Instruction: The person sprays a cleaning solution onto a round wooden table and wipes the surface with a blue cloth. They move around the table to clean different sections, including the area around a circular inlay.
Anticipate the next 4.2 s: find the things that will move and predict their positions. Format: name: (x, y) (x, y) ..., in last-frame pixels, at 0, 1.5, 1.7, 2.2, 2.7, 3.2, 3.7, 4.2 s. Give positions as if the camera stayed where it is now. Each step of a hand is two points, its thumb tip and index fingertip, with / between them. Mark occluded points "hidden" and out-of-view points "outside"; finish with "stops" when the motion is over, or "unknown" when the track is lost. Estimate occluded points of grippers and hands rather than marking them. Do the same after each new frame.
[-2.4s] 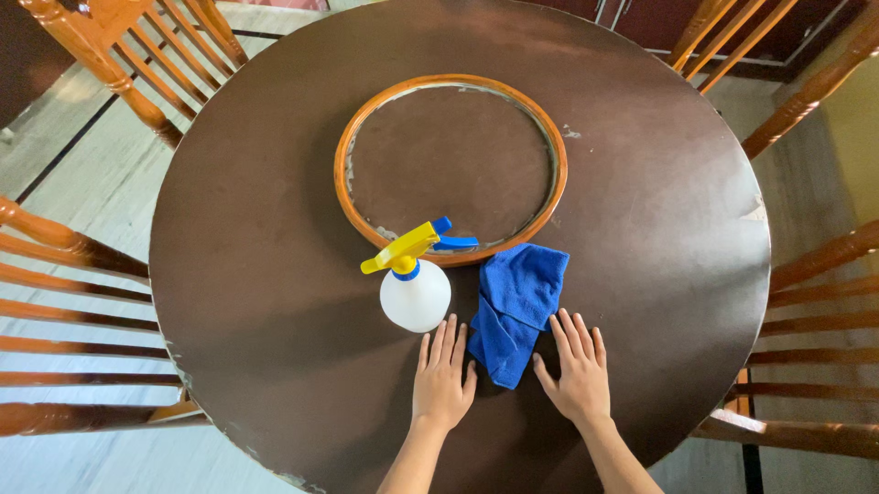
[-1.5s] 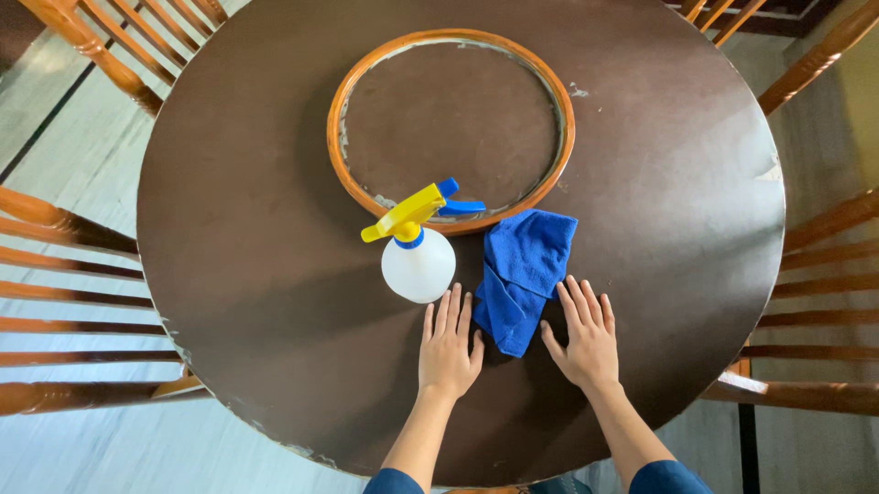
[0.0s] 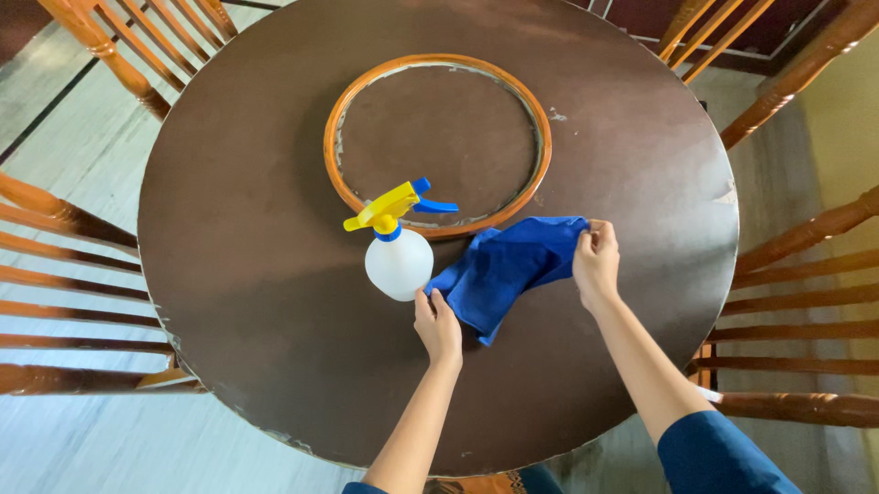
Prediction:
blue cloth: (501, 269) (612, 265) (625, 231) (656, 66) (649, 262) (606, 267) (596, 272) (602, 260)
left hand: (435, 290)/(435, 283) (487, 280)/(484, 278) (505, 231)/(496, 228) (536, 36)/(538, 26) (576, 265)/(569, 268) (515, 256)/(483, 256) (547, 334)/(538, 345) (504, 298)/(500, 293)
right hand: (585, 232)/(583, 230) (693, 199)/(678, 179) (706, 146)/(698, 136) (836, 28)/(824, 28) (766, 265)/(751, 275) (704, 230)/(699, 232) (693, 283)/(713, 281) (723, 251)/(735, 242)

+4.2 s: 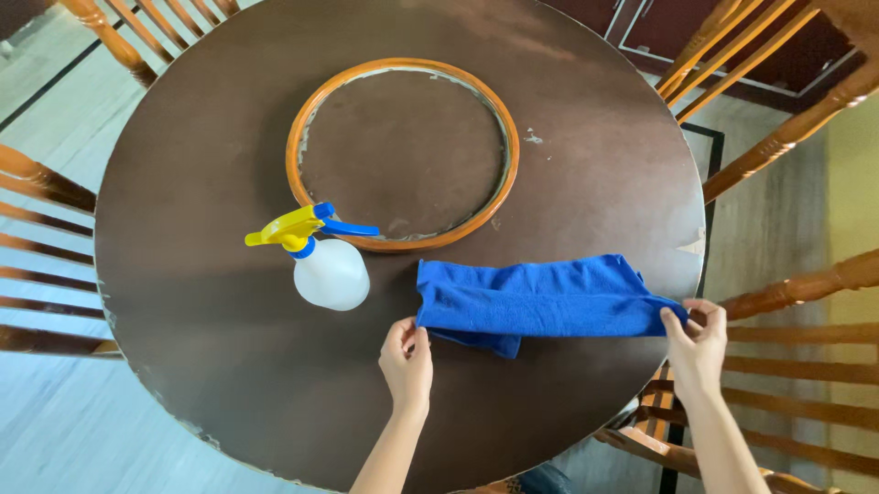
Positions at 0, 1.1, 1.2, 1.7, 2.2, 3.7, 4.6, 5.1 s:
blue cloth: (538, 302) (506, 311) (504, 309) (498, 290) (508, 305) (480, 292) (473, 305) (482, 304)
left hand: (423, 327)/(422, 321) (432, 346)/(409, 345) (429, 332)/(417, 337) (509, 318)/(495, 294) (471, 318)/(439, 308) (489, 337)/(483, 306) (341, 344)/(290, 313) (324, 257)/(320, 186)
right hand: (669, 312)/(685, 303) (485, 331)/(495, 287) (479, 330)/(491, 288) (497, 276)/(483, 278) (531, 288)/(538, 252) (472, 302)/(449, 277) (499, 297)/(528, 293) (474, 313)/(501, 313)

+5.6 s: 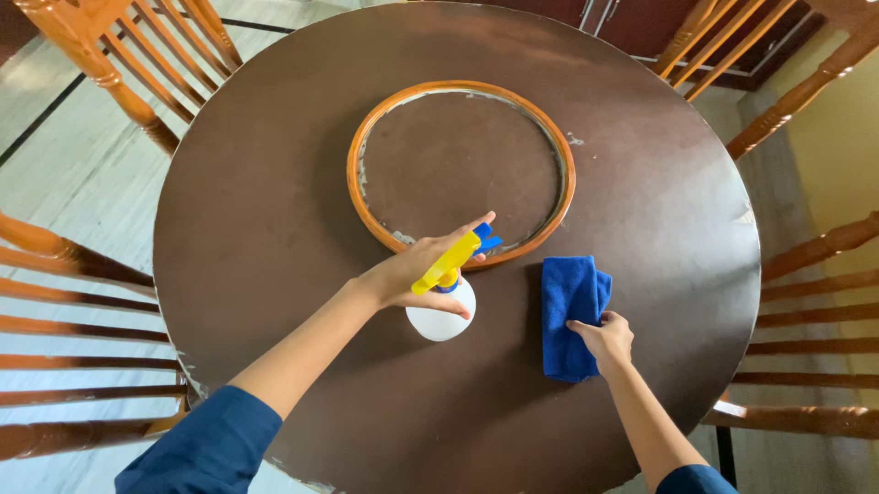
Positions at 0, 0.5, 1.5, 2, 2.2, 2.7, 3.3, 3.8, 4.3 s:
blue cloth: (573, 317) (575, 316) (576, 326) (614, 343) (661, 362) (666, 367) (594, 295) (534, 320) (564, 295)
white spray bottle with yellow and blue trigger head: (441, 295) (447, 305) (414, 328) (423, 346) (415, 352) (402, 353) (402, 346) (409, 338) (419, 340)
left hand: (469, 320)/(489, 213) (482, 296)/(479, 234) (469, 317)/(492, 274) (503, 337)/(521, 312) (499, 335)/(514, 314) (476, 325)/(496, 309) (472, 313)/(492, 282) (473, 303)/(495, 266) (487, 302)/(502, 275)
right hand: (570, 323)/(598, 317) (572, 324)/(595, 320) (556, 319)/(573, 295) (577, 331)/(601, 297) (626, 347)/(659, 315) (634, 348)/(671, 319) (560, 291)/(576, 255) (499, 329)/(499, 287) (532, 297)/(538, 254)

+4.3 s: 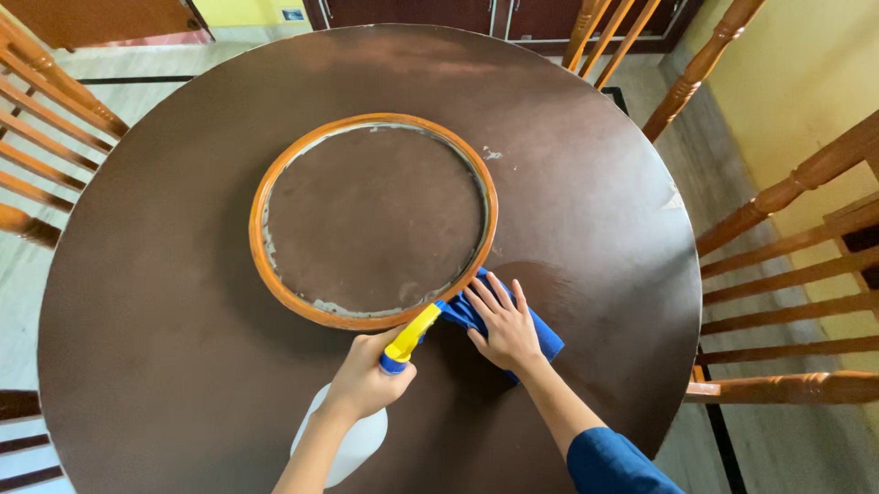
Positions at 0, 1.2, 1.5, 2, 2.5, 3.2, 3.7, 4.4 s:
blue cloth: (503, 322) (558, 374) (483, 381) (554, 375) (638, 388) (512, 332) (555, 382) (621, 335)
left hand: (409, 364)/(421, 329) (397, 358)/(401, 345) (396, 358)/(408, 333) (406, 357)/(417, 333) (395, 343)/(389, 347) (390, 350)/(398, 330) (394, 356)/(402, 341) (395, 359)/(406, 330)
right hand: (471, 331)/(467, 285) (523, 363)/(550, 327) (450, 385)/(463, 338) (521, 369)/(549, 327) (613, 361)/(656, 344) (477, 339)/(485, 295) (522, 397)/(524, 344) (592, 312)/(626, 286)

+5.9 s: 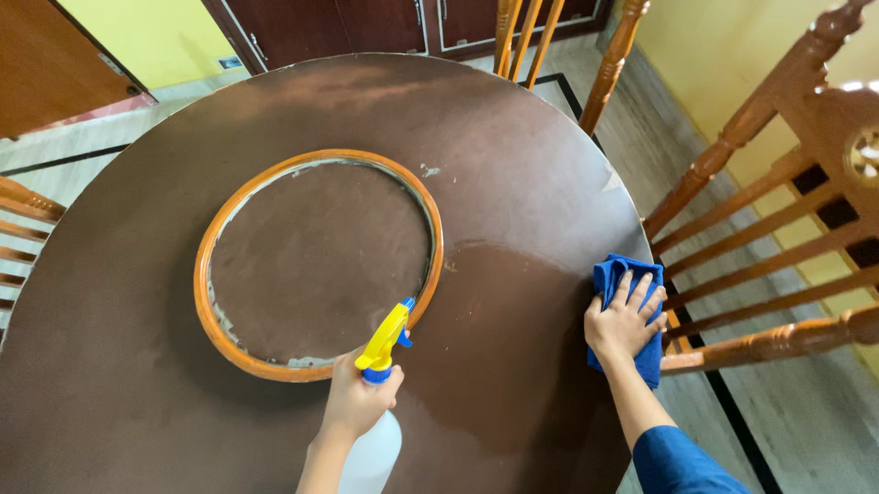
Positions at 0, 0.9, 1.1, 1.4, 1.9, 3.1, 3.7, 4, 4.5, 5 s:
blue cloth: (626, 318) (622, 290) (566, 262) (491, 260) (524, 224) (622, 284) (584, 205) (547, 194) (489, 228) (477, 203)
white spray bottle with yellow and blue trigger head: (365, 429) (462, 340) (450, 355) (442, 349) (458, 332) (458, 331) (462, 321) (462, 317) (453, 323) (456, 316)
left hand: (399, 366)/(394, 367) (502, 282)/(504, 251) (492, 304)/(496, 270) (457, 301)/(451, 304) (469, 277)/(464, 280) (473, 276)/(462, 286) (480, 280)/(471, 286) (481, 278)/(473, 281) (467, 273)/(460, 272) (470, 267)/(462, 269)
right hand: (600, 297)/(633, 270) (587, 274)/(618, 244) (532, 258)/(555, 222) (458, 273)/(461, 230) (496, 233)/(500, 192) (591, 275)/(608, 241) (553, 199)/(571, 167) (517, 196)/(524, 160) (464, 248)/(452, 211) (452, 222)/(439, 186)

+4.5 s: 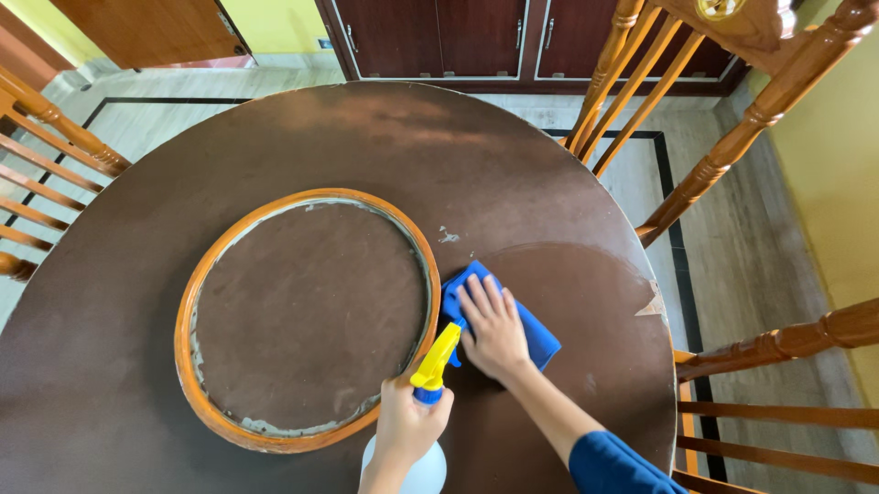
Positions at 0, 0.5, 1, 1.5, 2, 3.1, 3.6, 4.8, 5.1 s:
blue cloth: (499, 318) (493, 284) (556, 250) (623, 297) (609, 389) (593, 371) (616, 296) (492, 243) (486, 210)
white spray bottle with yellow and blue trigger head: (409, 445) (416, 436) (416, 429) (395, 445) (386, 471) (458, 325) (460, 310) stops
left hand: (445, 386)/(438, 382) (451, 378)/(442, 378) (445, 381)/(452, 350) (421, 382)/(418, 375) (418, 388)/(405, 394) (481, 267)/(485, 259) (465, 249)/(463, 245) (455, 251)/(449, 252) (462, 255)/(451, 262)
right hand: (464, 332)/(462, 289) (461, 297)/(458, 255) (525, 245)/(537, 212) (590, 286)/(610, 253) (571, 376)/(589, 340) (568, 378)/(583, 344) (587, 279)/(613, 248) (462, 262)/(449, 225) (458, 217)/(457, 183)

